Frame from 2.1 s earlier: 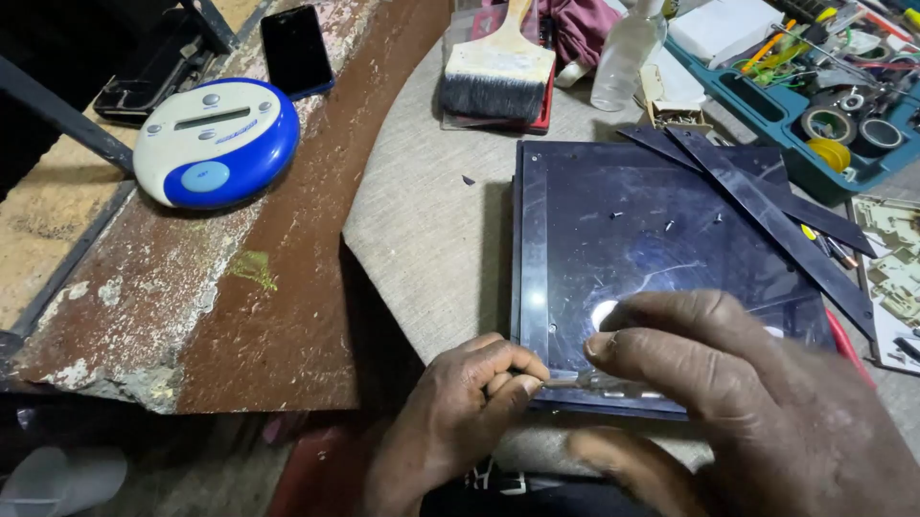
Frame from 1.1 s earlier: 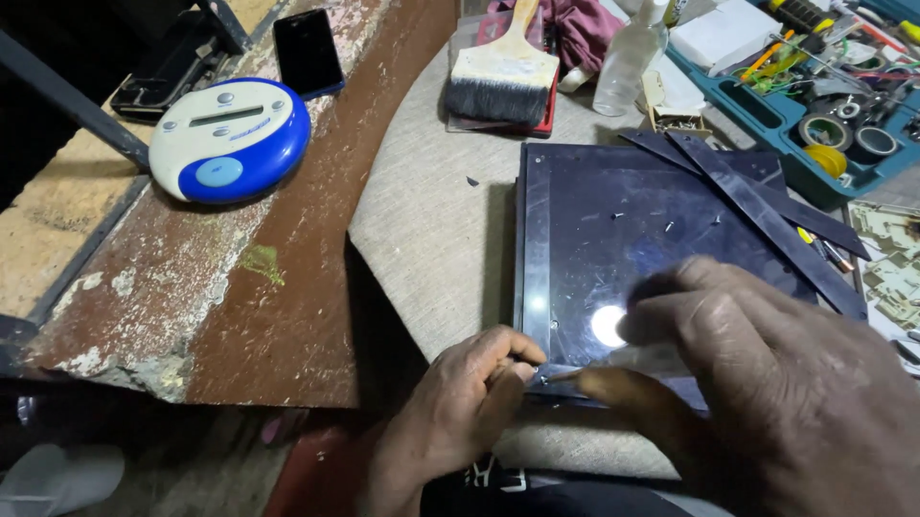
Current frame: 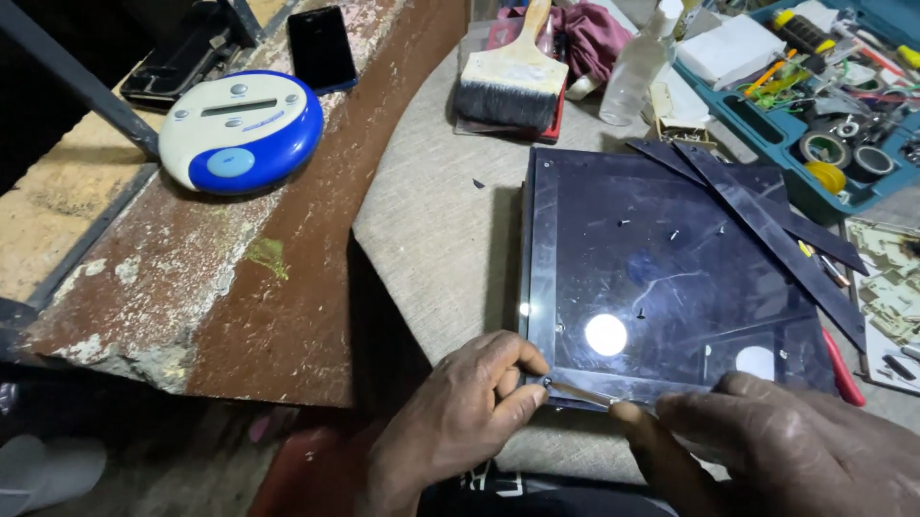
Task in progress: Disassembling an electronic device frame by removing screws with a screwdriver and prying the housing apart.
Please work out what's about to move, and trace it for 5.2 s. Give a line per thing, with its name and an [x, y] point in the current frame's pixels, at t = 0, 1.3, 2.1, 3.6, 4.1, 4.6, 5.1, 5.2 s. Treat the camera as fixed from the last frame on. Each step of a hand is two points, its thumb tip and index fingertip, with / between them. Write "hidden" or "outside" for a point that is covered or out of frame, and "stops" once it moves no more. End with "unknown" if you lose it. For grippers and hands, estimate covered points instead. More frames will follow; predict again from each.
clear-handled tester screwdriver: [604, 401] [592, 395] [627, 364] [625, 376] [614, 379] [625, 368] hidden hidden
left hand: [539, 392]/[543, 376] [541, 402]/[529, 384] [541, 402]/[526, 385] [538, 414]/[527, 384] [536, 417]/[524, 385] [545, 417]/[524, 387] [533, 425]/[519, 380] [529, 416]/[514, 368]
right hand: [622, 393]/[677, 393] [620, 430]/[600, 356] [622, 386]/[637, 328] [595, 413]/[610, 344] [628, 407]/[591, 331] [626, 395]/[635, 333] [687, 352]/[735, 260] unknown

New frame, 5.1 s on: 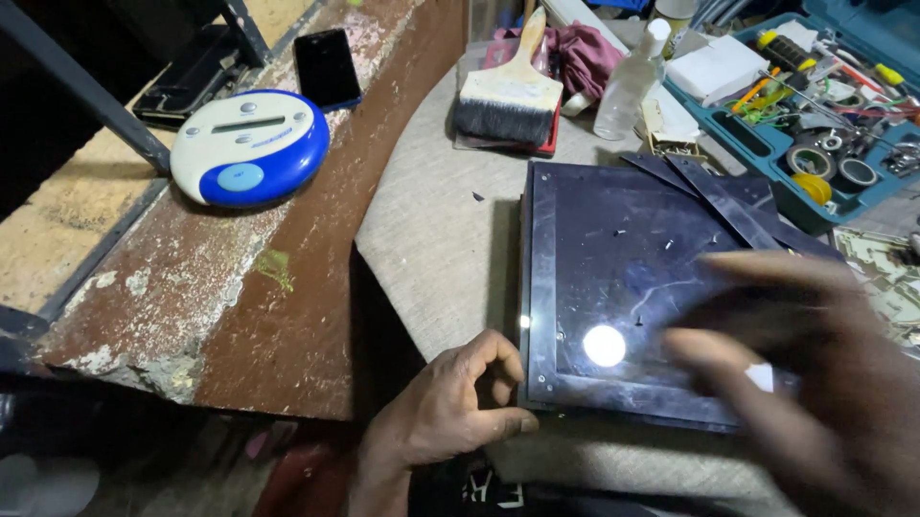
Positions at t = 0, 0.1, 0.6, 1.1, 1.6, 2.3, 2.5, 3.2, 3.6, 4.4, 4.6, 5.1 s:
clear-handled tester screwdriver: hidden hidden hidden hidden hidden [860, 407] [818, 439] hidden hidden hidden hidden hidden
dark square device panel: [667, 287] [667, 287] [689, 292] [715, 289] [697, 288] [646, 302] [626, 295] [616, 273] [604, 270] [644, 265] [645, 266] [634, 265]
dark mitred frame strip: [733, 215] [733, 215] [733, 215] outside outside [898, 320] [816, 332] outside [916, 220] outside outside outside
left hand: [531, 429]/[516, 385] [527, 420]/[512, 373] [544, 357]/[518, 313] [539, 326]/[510, 300] [538, 380]/[508, 324] [468, 350]/[473, 316] [450, 285]/[461, 281] [460, 203]/[485, 214] [453, 199]/[474, 213] [468, 179]/[496, 197] [479, 163]/[510, 183] [487, 136]/[506, 173]

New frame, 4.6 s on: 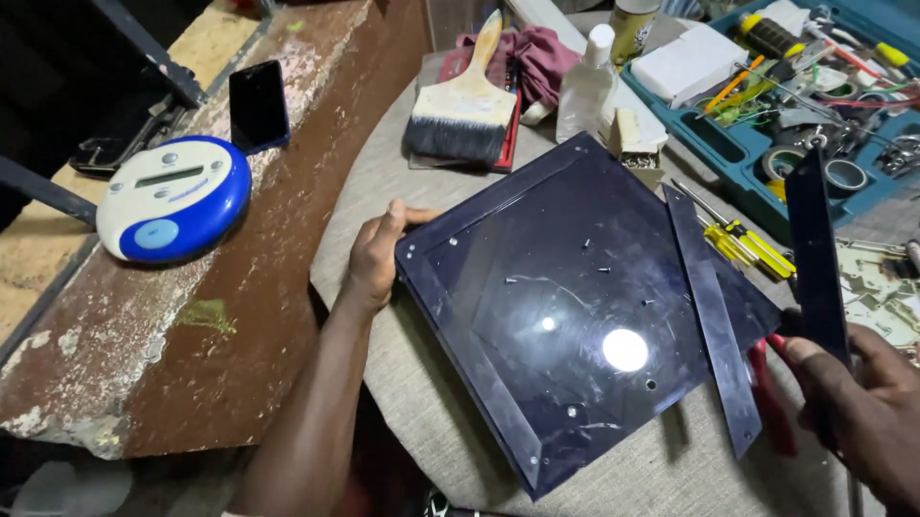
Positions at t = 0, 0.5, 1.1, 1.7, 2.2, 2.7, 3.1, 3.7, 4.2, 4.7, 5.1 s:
clear-handled tester screwdriver: hidden hidden hidden [847, 466] [829, 403] [810, 336] [775, 318] [779, 262] [709, 445] [700, 465] [694, 477]
dark mitred frame strip: [819, 266] [814, 294] [801, 356] [810, 371] [618, 513] [608, 495] [548, 465] [550, 406] [540, 409] [547, 441] [576, 446]
dark mitred frame strip: [712, 313] [712, 313] [712, 313] [712, 313] [712, 313] [693, 383] [687, 383] [734, 342] [695, 289] stops
left hand: [397, 201]/[444, 214] [411, 169]/[443, 201] [453, 143]/[471, 186] [506, 249]/[507, 240] [571, 481]/[581, 448] [474, 471]/[498, 425] [405, 412]/[441, 399] [400, 378]/[424, 334] [424, 390]/[431, 371] [433, 393]/[438, 385] [400, 396]/[411, 371]
right hand: [797, 344]/[791, 330] [766, 372]/[782, 385] [751, 436]/[760, 429] [800, 447]/[790, 443] outside/[694, 504] [743, 310]/[746, 306] [725, 304]/[719, 323] [726, 256]/[725, 264] [633, 464]/[627, 381] [610, 488]/[590, 416] [641, 463]/[608, 429]

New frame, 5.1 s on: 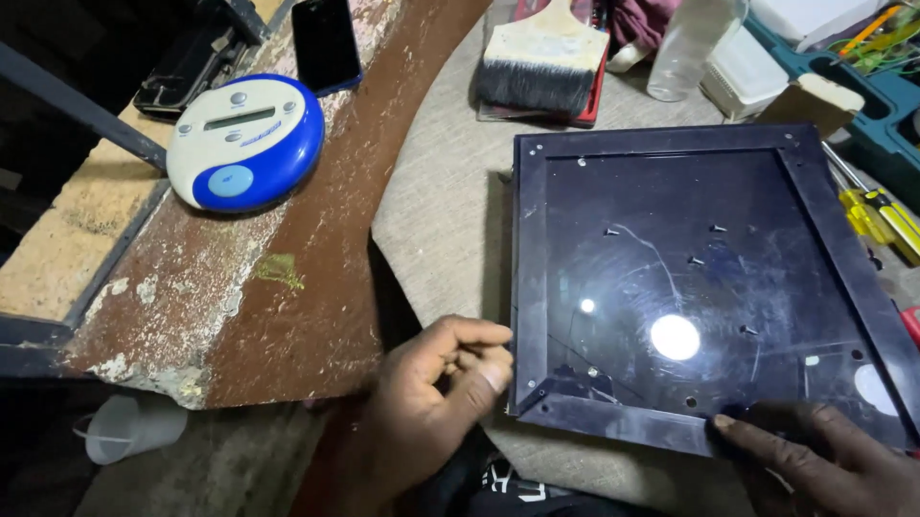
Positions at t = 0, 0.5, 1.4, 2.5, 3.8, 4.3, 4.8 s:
clear-handled tester screwdriver: [820, 475] [798, 484] [876, 492] outside hidden [627, 371] outside
dark mitred frame strip: [676, 431] [676, 412] [671, 404] [693, 411] [655, 399] [675, 406] [696, 413]
dark mitred frame strip: [855, 273] [855, 273] [855, 273] [894, 277] [874, 259] stops
left hand: [502, 369]/[509, 342] [536, 422]/[528, 382] [532, 418]/[543, 368] [641, 431]/[653, 381] [764, 462]/[741, 421] unknown
right hand: [754, 455]/[720, 416] [730, 407]/[739, 403] [789, 436]/[803, 394] [895, 473]/outside [753, 375]/[761, 359] [603, 412]/[585, 385] [895, 378]/[868, 384]

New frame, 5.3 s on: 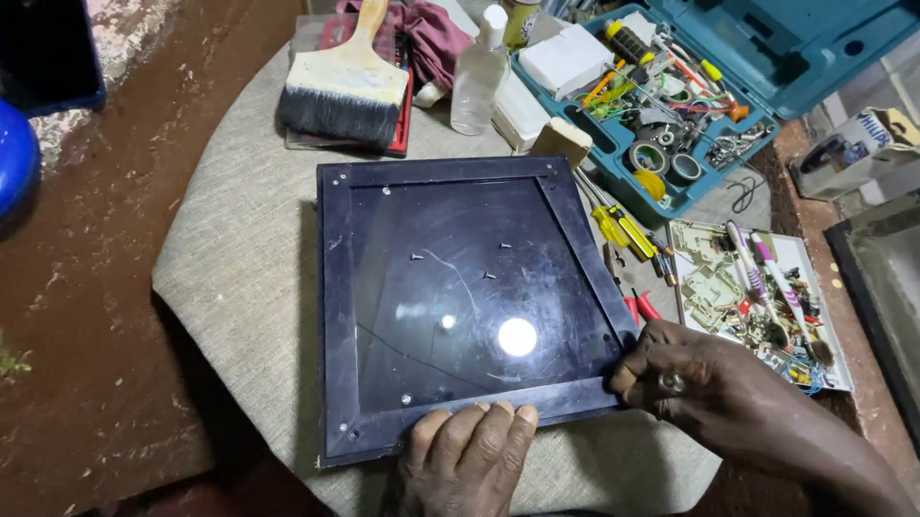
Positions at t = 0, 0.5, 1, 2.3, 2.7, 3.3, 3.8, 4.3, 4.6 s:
clear-handled tester screwdriver: [670, 382] [677, 391] [672, 399] [674, 408] [664, 405] [667, 403] [664, 405] [734, 439] [754, 444]
dark mitred frame strip: [489, 408] [489, 409] [487, 410] [486, 409] [487, 408] [485, 407] [482, 405] [515, 402] [521, 407]
small silver screw: hidden hidden hidden hidden hidden hidden hidden [674, 419] [702, 419]
left hand: [522, 426]/[528, 409] [525, 416]/[530, 409] [527, 415]/[531, 411] [531, 410]/[533, 411] [529, 412]/[533, 411] [528, 408]/[535, 409] [527, 406]/[532, 411] [518, 420]/[536, 413] [520, 420]/[534, 415]
right hand: [639, 395]/[617, 403] [636, 404]/[629, 396] [630, 403]/[629, 400] [629, 409]/[632, 406] [633, 404]/[632, 406] [632, 402]/[634, 405] [635, 407]/[635, 408] [680, 423]/[685, 440] [703, 429]/[707, 442]

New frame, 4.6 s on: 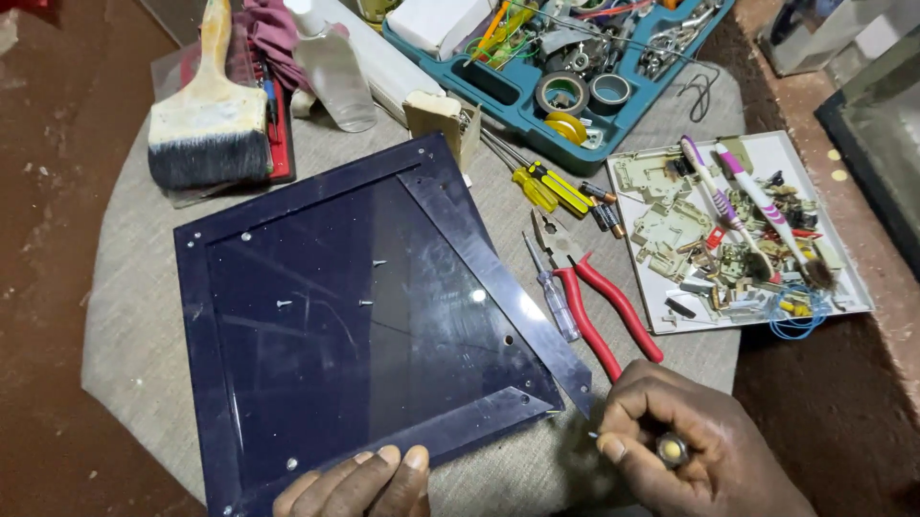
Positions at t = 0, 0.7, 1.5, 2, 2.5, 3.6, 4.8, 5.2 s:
clear-handled tester screwdriver: [671, 449] [595, 428] [578, 413] [563, 418] hidden [602, 439] [570, 440] [613, 466]
dark mitred frame strip: [410, 445] [387, 442] [356, 454] [339, 458] [314, 484] [367, 459] [355, 466] [391, 451]
small silver screw: [594, 434] hidden hidden hidden hidden hidden hidden [547, 414]
left hand: [416, 457]/[418, 455] [412, 470]/[418, 449] [405, 462]/[406, 454] [384, 462]/[391, 459] [320, 485]/[345, 492] [432, 450]/[395, 462] [416, 469]/[393, 457] [433, 459]/[405, 451]
right hand: [605, 441]/[618, 453] [561, 414]/[556, 419] [541, 415]/[546, 401] [527, 416]/[534, 404] [564, 378]/[562, 372] [559, 423]/[548, 384] [526, 422]/[518, 407] [560, 422]/[565, 424]

